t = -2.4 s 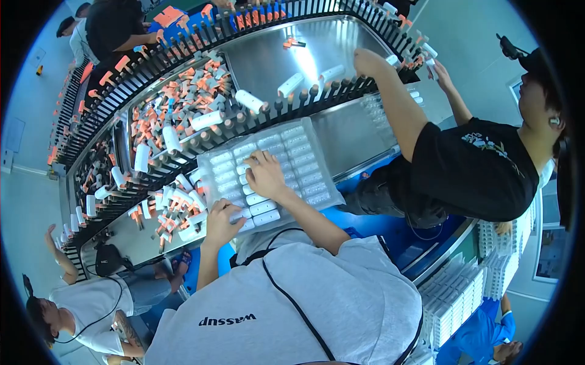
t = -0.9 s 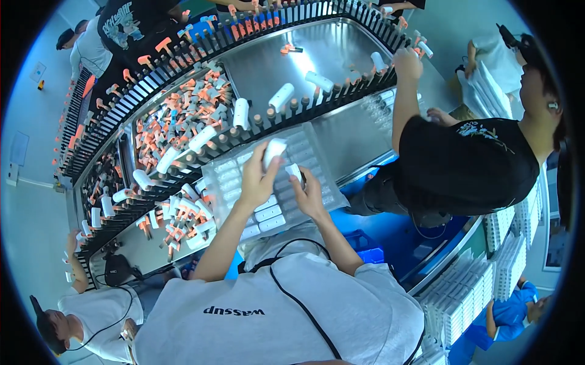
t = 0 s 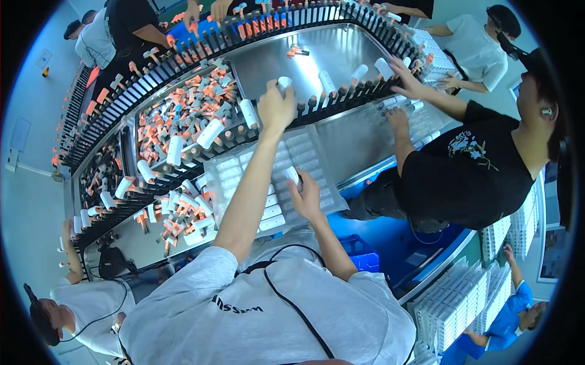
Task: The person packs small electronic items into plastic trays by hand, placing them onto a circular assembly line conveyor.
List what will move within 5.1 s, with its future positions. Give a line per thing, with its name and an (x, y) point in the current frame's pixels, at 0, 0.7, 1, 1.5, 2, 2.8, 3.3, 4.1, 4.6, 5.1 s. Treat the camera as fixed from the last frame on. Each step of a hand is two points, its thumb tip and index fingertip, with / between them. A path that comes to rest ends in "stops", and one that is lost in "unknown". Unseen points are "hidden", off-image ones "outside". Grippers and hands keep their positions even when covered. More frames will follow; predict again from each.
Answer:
white oblong plastic shell: (284, 86) (226, 118) (196, 128) (149, 150) (123, 175) (123, 175) (123, 175) hidden hidden hidden
white oblong plastic shell: (292, 176) (283, 179) (279, 176) (280, 176) (280, 185) (301, 182) (336, 96) (266, 121) (227, 138) (227, 138)
left hand: (288, 87)/(277, 84) (229, 128)/(218, 114) (200, 137)/(187, 125) (164, 165)/(146, 151) (232, 214)/(231, 204) (250, 245)/(250, 238) (255, 248)/(254, 239) (256, 251)/(254, 242) (260, 240)/(256, 237) (262, 232)/(256, 232)
right hand: (290, 180)/(294, 171) (279, 183)/(285, 174) (275, 180)/(281, 172) (275, 178)/(279, 171) (277, 185)/(280, 178) (292, 183)/(297, 179) (344, 101)/(331, 88) (257, 144)/(241, 124) (314, 254)/(318, 256) (311, 267)/(302, 266)

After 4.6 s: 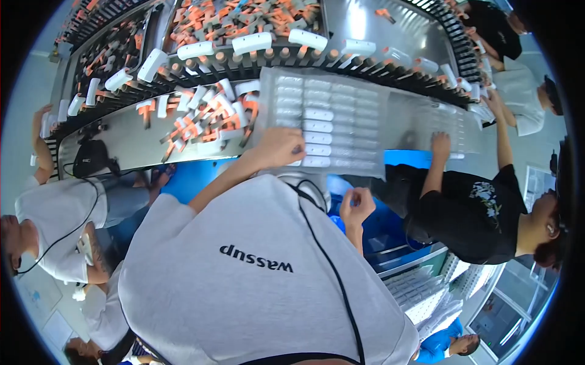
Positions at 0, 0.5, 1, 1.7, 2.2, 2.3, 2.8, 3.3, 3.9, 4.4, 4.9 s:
left hand: (303, 155)/(298, 151) (309, 148)/(301, 146) (300, 159)/(299, 154) (302, 138)/(298, 137) (301, 119)/(294, 124) (299, 113)/(292, 122) stops
right hand: (350, 188)/(352, 192) (324, 197)/(314, 193) (331, 135)/(333, 127) (313, 120)/(315, 112) stops

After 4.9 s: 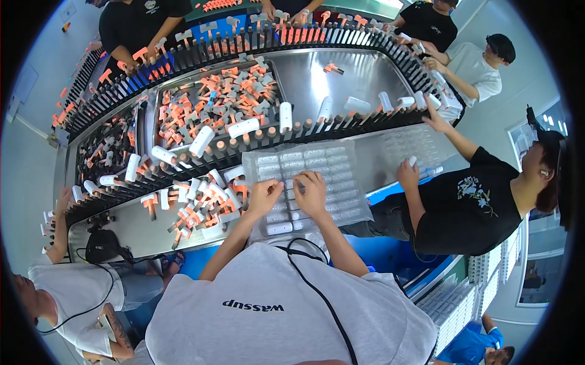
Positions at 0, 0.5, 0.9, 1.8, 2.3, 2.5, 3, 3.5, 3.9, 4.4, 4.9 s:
white oblong plastic shell: (293, 183) (293, 183) (293, 183) (293, 183) (293, 183) (293, 183) (297, 186) (303, 181) (308, 179) stops
left hand: (282, 184)/(279, 192) (285, 184)/(280, 191) (285, 185)/(281, 194) (286, 187)/(282, 194) (284, 186)/(281, 195) (283, 185)/(281, 195) (288, 186)/(284, 194) (286, 187)/(282, 195) (279, 177)/(280, 182) (260, 89)/(255, 88) (246, 111)/(249, 107)
right hand: (296, 184)/(295, 180) (297, 184)/(296, 179) (298, 185)/(297, 180) (298, 186)/(298, 181) (298, 187)/(297, 182) (295, 191)/(296, 182) (299, 191)/(301, 180) (301, 184)/(303, 175) (309, 181)/(310, 174) (307, 187)/(310, 178) (299, 188)/(304, 178)

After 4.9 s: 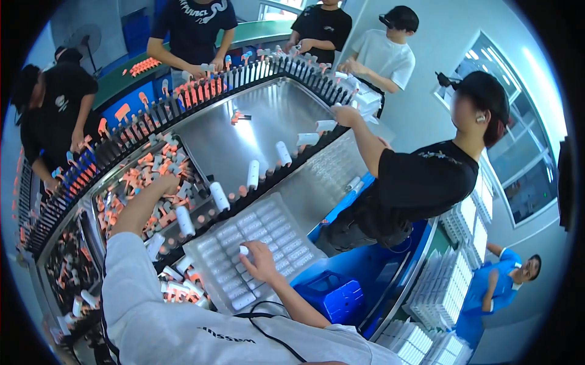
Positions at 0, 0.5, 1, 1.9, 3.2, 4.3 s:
white oblong plastic shell: (245, 251) (245, 251) (246, 243) (233, 278) hidden hidden
white oblong plastic shell: (243, 265) (243, 265) (243, 265) (243, 265) (243, 265) (254, 252)
left hand: (172, 190)/(174, 184) (152, 167)/(152, 162) (222, 283)/(234, 285) (230, 290)/(239, 294) (156, 309)/(149, 296) (142, 216)/(139, 207)
right hand: (242, 255)/(243, 244) (240, 256)/(243, 246) (249, 248)/(240, 242) (229, 294)/(229, 271) (250, 262)/(246, 252) (256, 257)/(257, 246)

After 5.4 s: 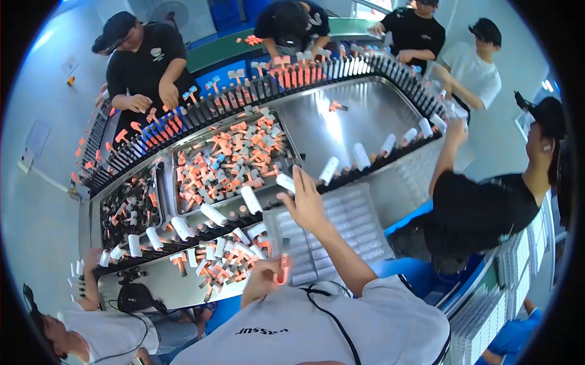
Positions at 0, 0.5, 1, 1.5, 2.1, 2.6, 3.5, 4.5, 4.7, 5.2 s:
white oblong plastic shell: (286, 182) (242, 201) (242, 201) hidden hidden hidden hidden hidden hidden hidden
white oblong plastic shell: hidden hidden (322, 257) (319, 237) (309, 256) (320, 261) hidden hidden hidden hidden
white oblong plastic shell: (325, 261) (325, 261) (325, 261) (325, 261) hidden hidden (326, 252) (296, 161) (280, 171) (243, 190)
white oblong plastic shell: (305, 277) (305, 277) (305, 277) (305, 277) (305, 277) (305, 277) (305, 277) (298, 257) (299, 255) (302, 248)
orange and gray holders: (283, 266) (309, 256) (301, 258) (293, 242) (297, 252) (306, 254) hidden hidden hidden hidden
left hand: (285, 288)/(278, 279) (305, 264)/(308, 261) (300, 258)/(303, 243) (289, 242)/(282, 228) (297, 254)/(295, 244) (299, 252)/(301, 239) (289, 271)/(286, 261) (301, 262)/(295, 252) (303, 259)/(297, 249) (305, 253)/(299, 244)
right hand: (286, 193)/(298, 171) (322, 268)/(321, 258) (324, 260)/(320, 252) (323, 230)/(316, 227) (313, 254)/(310, 239) (323, 260)/(311, 245) (332, 252)/(330, 243) (291, 172)/(305, 164) (277, 183)/(291, 166) (335, 264)/(333, 258)

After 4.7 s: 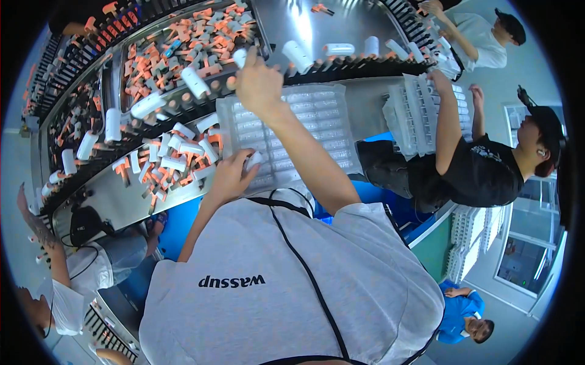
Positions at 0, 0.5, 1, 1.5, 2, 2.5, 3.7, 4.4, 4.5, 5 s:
white oblong plastic shell: (240, 57) (191, 80) (191, 80) hidden hidden hidden hidden hidden hidden hidden
white oblong plastic shell: (288, 177) (288, 177) (288, 177) (301, 140) (294, 143) (300, 151) (382, 73) (327, 40) (313, 42) (255, 61)
white oblong plastic shell: (252, 162) (257, 153) (264, 161) (259, 170) stops
orange T-shaped holder: hidden hidden hidden hidden hidden hidden (136, 128) (235, 160) (239, 161) (224, 142)
left hand: (256, 167)/(251, 153) (260, 159)/(254, 147) (269, 168)/(265, 153) (265, 181)/(266, 163) (179, 26)/(183, 22) (196, 58)/(208, 57) (140, 163)/(153, 150) (223, 182)/(229, 182) (228, 184)/(233, 183) (221, 169)/(227, 159)
right hand: (232, 71)/(255, 51) (294, 176)/(292, 169) (288, 182)/(289, 171) (301, 146)/(303, 136) (292, 146)/(295, 139) (299, 151)/(303, 145) (391, 69)/(381, 64) (320, 39)/(331, 42) (305, 44)/(316, 45) (264, 104)/(272, 89)

